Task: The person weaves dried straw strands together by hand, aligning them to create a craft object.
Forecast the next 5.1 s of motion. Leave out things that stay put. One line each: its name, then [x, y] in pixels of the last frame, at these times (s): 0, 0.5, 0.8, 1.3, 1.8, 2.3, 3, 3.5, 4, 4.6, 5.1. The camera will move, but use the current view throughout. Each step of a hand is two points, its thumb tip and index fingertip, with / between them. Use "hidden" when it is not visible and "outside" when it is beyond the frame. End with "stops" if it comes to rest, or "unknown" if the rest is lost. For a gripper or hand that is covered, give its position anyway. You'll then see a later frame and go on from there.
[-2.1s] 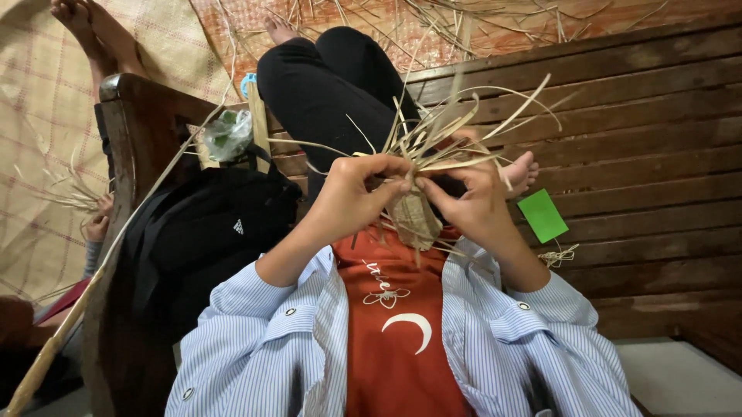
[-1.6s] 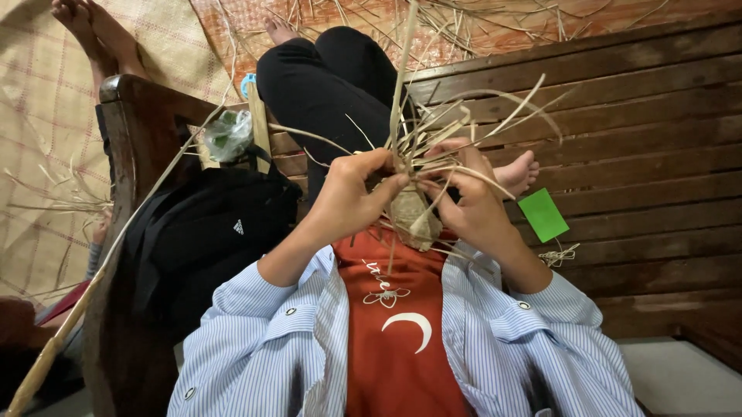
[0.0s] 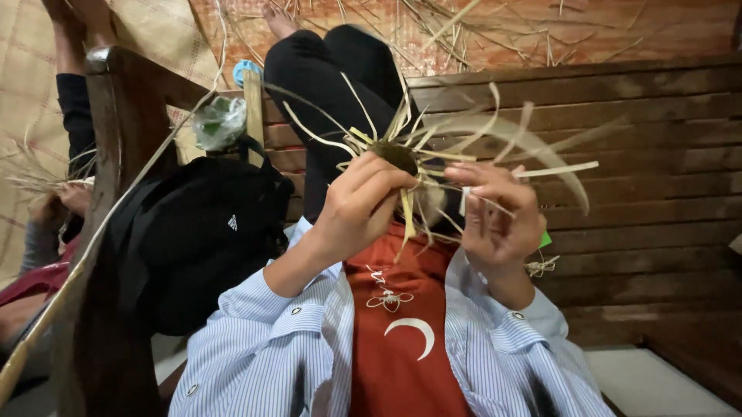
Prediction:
woven straw craft with loose strands: [412, 189] [412, 207] [422, 210] [429, 212] [431, 217] [430, 218] [429, 217] [428, 219] [427, 214] [426, 210] [434, 213]
left hand: [400, 176]/[417, 182] [406, 206]/[410, 201] [412, 215]/[414, 209] [419, 215]/[422, 214] [425, 222]/[426, 221] [426, 223]/[427, 221] [424, 225]/[426, 222] [423, 225]/[423, 222] [419, 221]/[420, 222] [401, 220]/[409, 210] [403, 216]/[415, 209]
right hand: [468, 190]/[472, 193] [436, 210]/[439, 213] [442, 236]/[447, 245] [446, 233]/[450, 241] [445, 231]/[452, 242] [441, 234]/[450, 245] [438, 227]/[453, 231] [436, 226]/[452, 231] [445, 228]/[451, 230] [493, 226]/[496, 219] [440, 205]/[429, 201]

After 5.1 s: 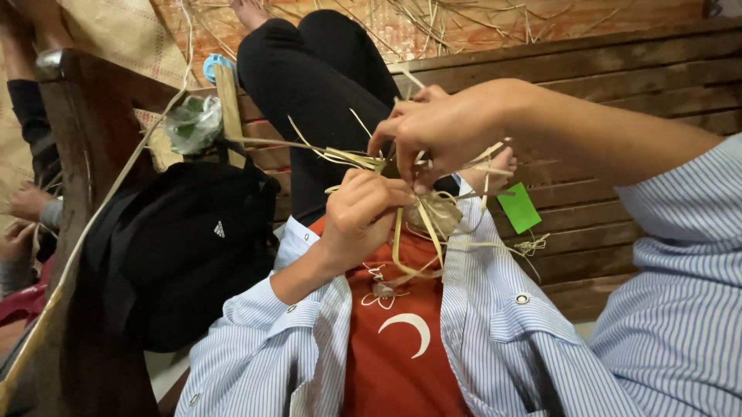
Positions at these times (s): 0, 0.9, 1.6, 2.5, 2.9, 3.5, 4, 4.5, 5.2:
woven straw craft with loose strands: [427, 204] [437, 205] [439, 200] [405, 195] [387, 202] [390, 190] [386, 213] [381, 213] [379, 208]
left hand: [396, 209]/[408, 202] [417, 217]/[427, 210] [416, 206]/[423, 200] [381, 169]/[386, 159] [378, 172]/[375, 165] [371, 173]/[374, 167] [386, 189]/[387, 181] [377, 183]/[378, 175] [376, 175]/[365, 150]
right hand: [432, 194]/[420, 190] [431, 196]/[426, 198] [384, 135]/[391, 133] [421, 93]/[423, 88] [419, 226]/[440, 206] [356, 231]/[364, 225] [382, 196]/[405, 172] [399, 171]/[408, 167] [390, 201]/[386, 200]

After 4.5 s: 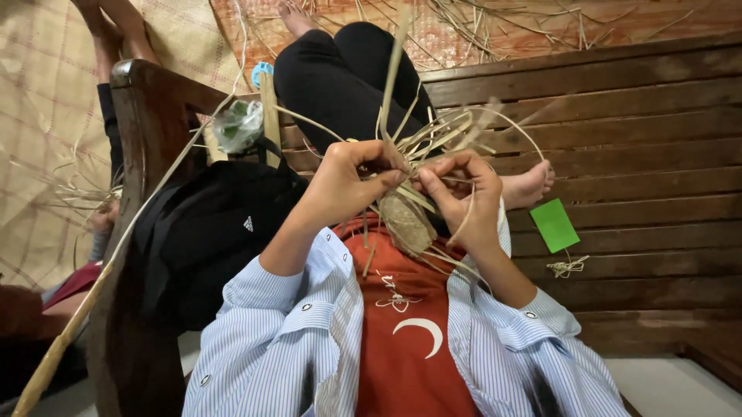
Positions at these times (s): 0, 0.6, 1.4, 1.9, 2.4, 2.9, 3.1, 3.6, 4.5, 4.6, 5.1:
woven straw craft with loose strands: [405, 211] [402, 205] [408, 208] [406, 208] [408, 206] [414, 206] [416, 205] [417, 191] [427, 200] stops
left hand: [402, 181]/[403, 173] [401, 173]/[392, 149] [410, 187]/[404, 169] [396, 174]/[405, 168] [400, 180]/[407, 159] [411, 177]/[411, 152] [410, 178]/[411, 150] [403, 176]/[406, 178] [410, 173]/[402, 188] [404, 171]/[400, 186] [401, 176]/[395, 186]
right hand: [425, 171]/[435, 168] [413, 199]/[409, 198] [417, 188]/[415, 179] [407, 183]/[410, 175] [413, 181]/[421, 167] [426, 175]/[430, 170] [432, 171]/[438, 165] [401, 220]/[398, 211] [444, 162]/[450, 159] [446, 162]/[452, 160] [443, 162]/[447, 164]

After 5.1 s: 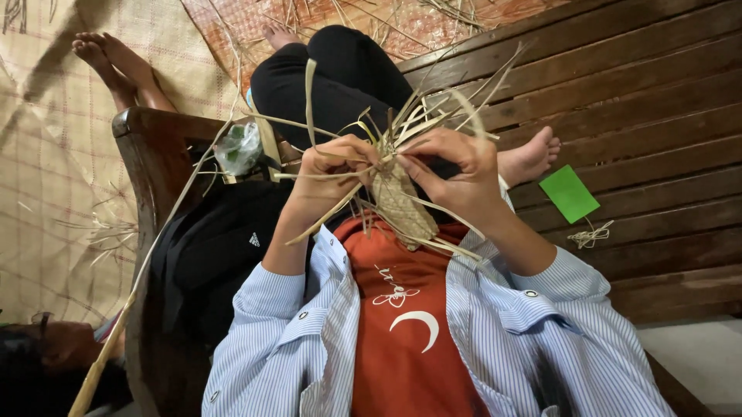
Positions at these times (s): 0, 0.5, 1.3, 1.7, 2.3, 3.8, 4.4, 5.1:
left hand: [374, 176]/[368, 187] [374, 174]/[368, 186] [378, 176]/[375, 190] [375, 178]/[372, 191] [374, 184]/[372, 196] [373, 187]/[372, 203] [379, 184]/[379, 203] [380, 191]/[378, 204]
right hand: [401, 157]/[404, 158] [393, 159]/[384, 143] [395, 170]/[399, 164] [438, 195]/[421, 195] [395, 164]/[389, 158] [402, 164]/[395, 164] [402, 140]/[396, 144] [372, 136]/[365, 136]

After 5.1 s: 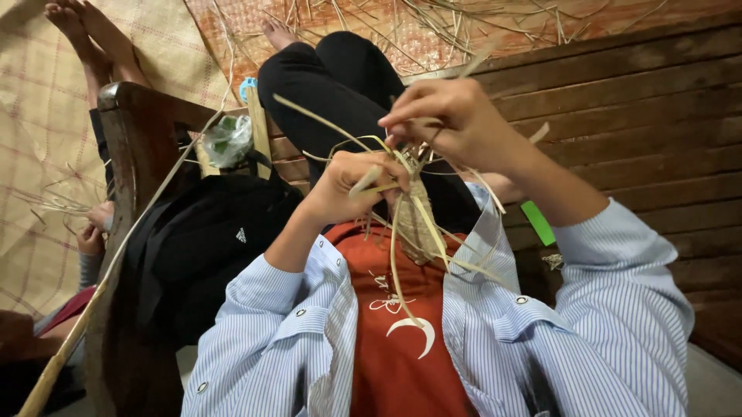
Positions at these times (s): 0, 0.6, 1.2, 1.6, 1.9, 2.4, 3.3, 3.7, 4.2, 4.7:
woven straw craft with loose strands: [414, 208] [414, 207] [416, 211] [416, 211] [417, 210] [422, 214] [432, 220] [434, 219] [429, 220] [415, 216]
left hand: [389, 192]/[387, 205] [384, 191]/[386, 202] [395, 188]/[390, 205] [396, 192]/[389, 209] [396, 188]/[389, 208] [400, 202]/[394, 207] [407, 219]/[390, 223] [405, 209]/[393, 221] [404, 201]/[392, 218] [394, 192]/[384, 212]
right hand: [392, 136]/[386, 135] [384, 127]/[381, 128] [434, 150]/[409, 137] [418, 153]/[397, 137] [402, 155]/[400, 133] [423, 163]/[417, 159] [431, 199]/[425, 184] [424, 188]/[414, 183] [430, 214]/[419, 195] [409, 205]/[408, 196]

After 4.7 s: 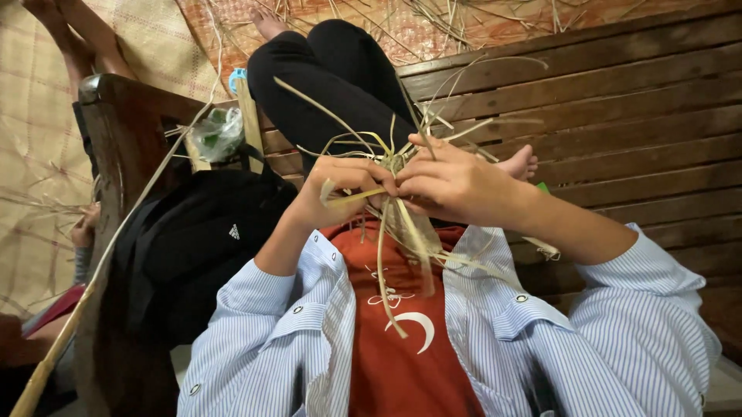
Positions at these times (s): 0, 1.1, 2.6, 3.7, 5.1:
left hand: [386, 188]/[377, 208] [388, 209]/[384, 210] [403, 182]/[399, 155] [410, 192]/[404, 167] [409, 179]/[411, 176]
right hand: [402, 200]/[401, 191] [414, 104]/[425, 102] [415, 187]/[424, 178] [418, 176]/[425, 173] [425, 182]/[436, 177]

